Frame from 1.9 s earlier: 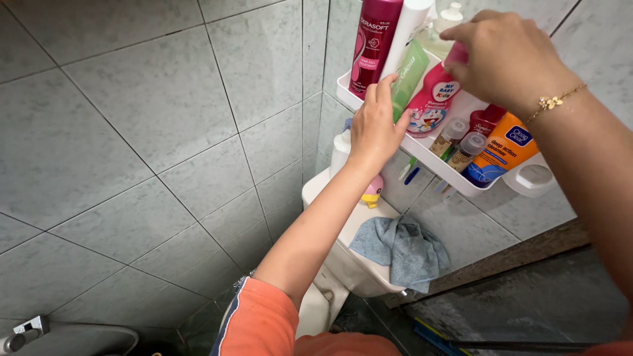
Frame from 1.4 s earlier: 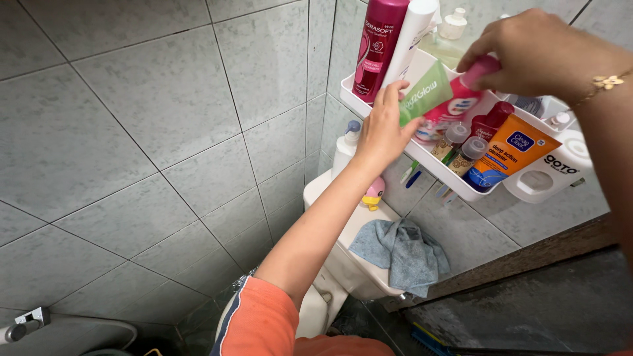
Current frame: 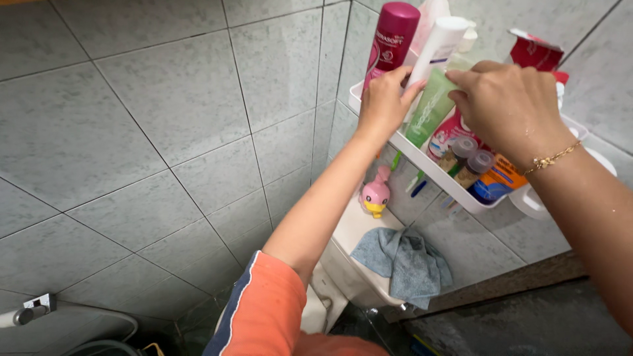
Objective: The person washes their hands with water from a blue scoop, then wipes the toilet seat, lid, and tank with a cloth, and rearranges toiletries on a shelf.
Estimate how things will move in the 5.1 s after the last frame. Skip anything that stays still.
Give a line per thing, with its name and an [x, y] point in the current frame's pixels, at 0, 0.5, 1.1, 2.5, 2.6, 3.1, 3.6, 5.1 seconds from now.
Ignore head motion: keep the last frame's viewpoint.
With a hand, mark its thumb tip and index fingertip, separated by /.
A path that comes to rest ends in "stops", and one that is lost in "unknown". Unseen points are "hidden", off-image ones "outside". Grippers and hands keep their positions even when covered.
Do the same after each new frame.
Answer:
light green tube: [430, 107] [415, 111] stops
white shampoo bottle: [435, 54] [455, 53] [475, 59] [448, 65] stops
magenta Serasoft bottle: [389, 47] [389, 47] [411, 57] [402, 72] stops
large white pump bottle: [362, 143] [362, 143] [362, 143] [349, 170] [342, 181] [288, 174] [335, 30] [370, 44]
left hand: [424, 84]/[415, 71] [434, 76]/[438, 57] [411, 81]/[386, 48] [359, 180]/[337, 150] [353, 189]/[333, 162] [307, 167]/[270, 153] [343, 4]/outside [371, 36]/outside
right hand: [455, 98]/[453, 79] [485, 47]/[501, 47] [487, 59]/[491, 41] [439, 292]/[434, 282] [438, 295]/[434, 285] [419, 307]/[416, 298] [382, 285]/[376, 276] [510, 187]/[518, 171]

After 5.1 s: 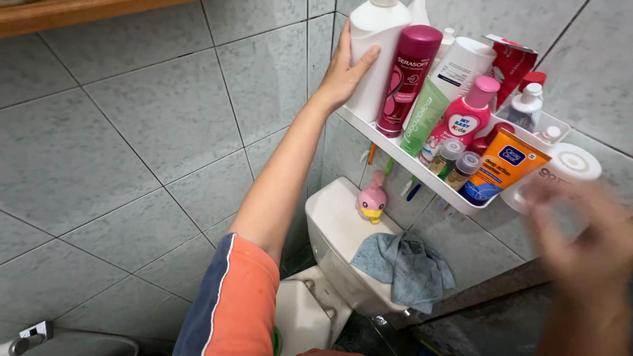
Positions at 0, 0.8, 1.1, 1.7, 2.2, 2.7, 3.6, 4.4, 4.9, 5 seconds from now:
large white pump bottle: [373, 57] [432, 91] [432, 91] [432, 91] [432, 91] [432, 91] hidden hidden hidden hidden
pink duck-shaped dispenser: [372, 202] [372, 202] [372, 202] [372, 202] [387, 194] [396, 201] stops
blue cloth: [405, 267] [405, 267] [405, 267] [405, 267] [405, 267] [405, 267] [406, 254] [408, 269] [405, 340] [387, 326]
left hand: [375, 50]/[350, 15] [319, 213]/[317, 200] [313, 235]/[314, 225] [294, 257]/[295, 251] [282, 272]/[285, 267] [290, 268]/[293, 264] [276, 299]/[280, 294] [308, 338]/[312, 332] [298, 340]/[302, 333] [306, 334]/[309, 319]
right hand: [526, 197]/[534, 181] [477, 89]/[483, 69] [418, 83]/[420, 69] [396, 207]/[404, 205] [381, 202]/[400, 195] [384, 216]/[402, 206] [420, 304]/[431, 287] [403, 307]/[410, 288] outside [419, 354]/[425, 346]

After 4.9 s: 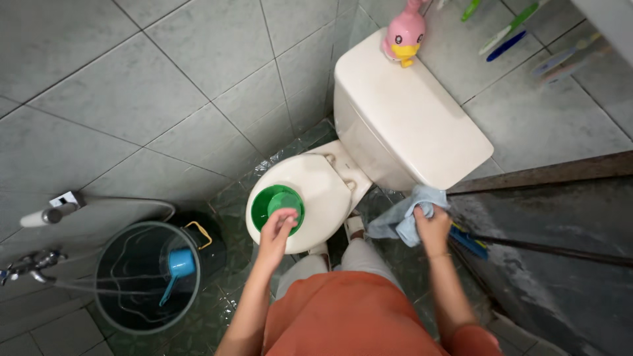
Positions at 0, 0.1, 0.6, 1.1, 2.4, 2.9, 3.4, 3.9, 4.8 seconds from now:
blue cloth: [409, 216] [401, 210] [346, 221] [304, 228] [316, 290] [372, 254] [382, 316] [401, 291] [386, 334]
left hand: [291, 220]/[293, 213] [298, 215]/[298, 201] [322, 204]/[322, 192] [312, 199]/[315, 189] [303, 231]/[298, 215] [307, 203]/[307, 189] [350, 262]/[355, 251] [380, 245]/[389, 237] [290, 276]/[301, 258]
right hand: [414, 210]/[423, 206] [404, 209]/[409, 201] [375, 208]/[367, 186] [343, 215]/[342, 201] [375, 231]/[375, 215] [419, 226]/[439, 214] [442, 291]/[497, 272] [401, 308]/[428, 287] [487, 306]/[499, 291]

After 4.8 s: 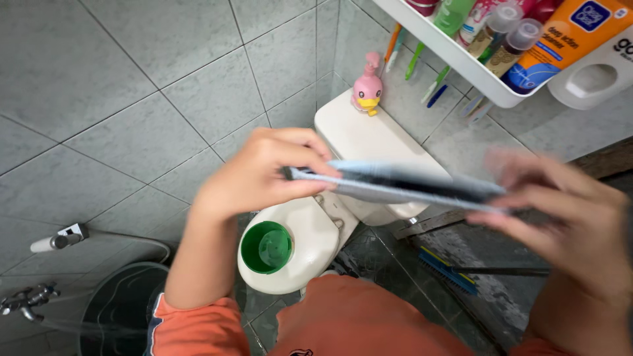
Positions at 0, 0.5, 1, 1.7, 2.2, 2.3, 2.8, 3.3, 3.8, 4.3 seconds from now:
blue cloth: [398, 185] [395, 152] [383, 177] [387, 138] [375, 125] [370, 118] [368, 118] [368, 118] [368, 118] hidden
small green plastic bucket: [266, 247] [266, 247] [266, 247] [266, 247] [266, 247] [266, 247] [266, 247] [266, 247] [219, 180] [266, 94]
left hand: [327, 185]/[335, 171] [343, 111]/[345, 99] [339, 226]/[345, 222] [374, 166]/[369, 140] [361, 147]/[353, 113] [357, 142]/[339, 108] [293, 199]/[276, 192] [282, 257]/[273, 256] [232, 328]/[228, 322] [243, 286]/[240, 279]
right hand: [478, 215]/[485, 200] [480, 128]/[486, 117] [417, 237]/[418, 228] [372, 170]/[382, 149] [364, 150]/[380, 125] [359, 148]/[374, 120] [356, 143]/[369, 115] [332, 175]/[339, 157] [283, 202]/[298, 198] [382, 111]/[383, 113]

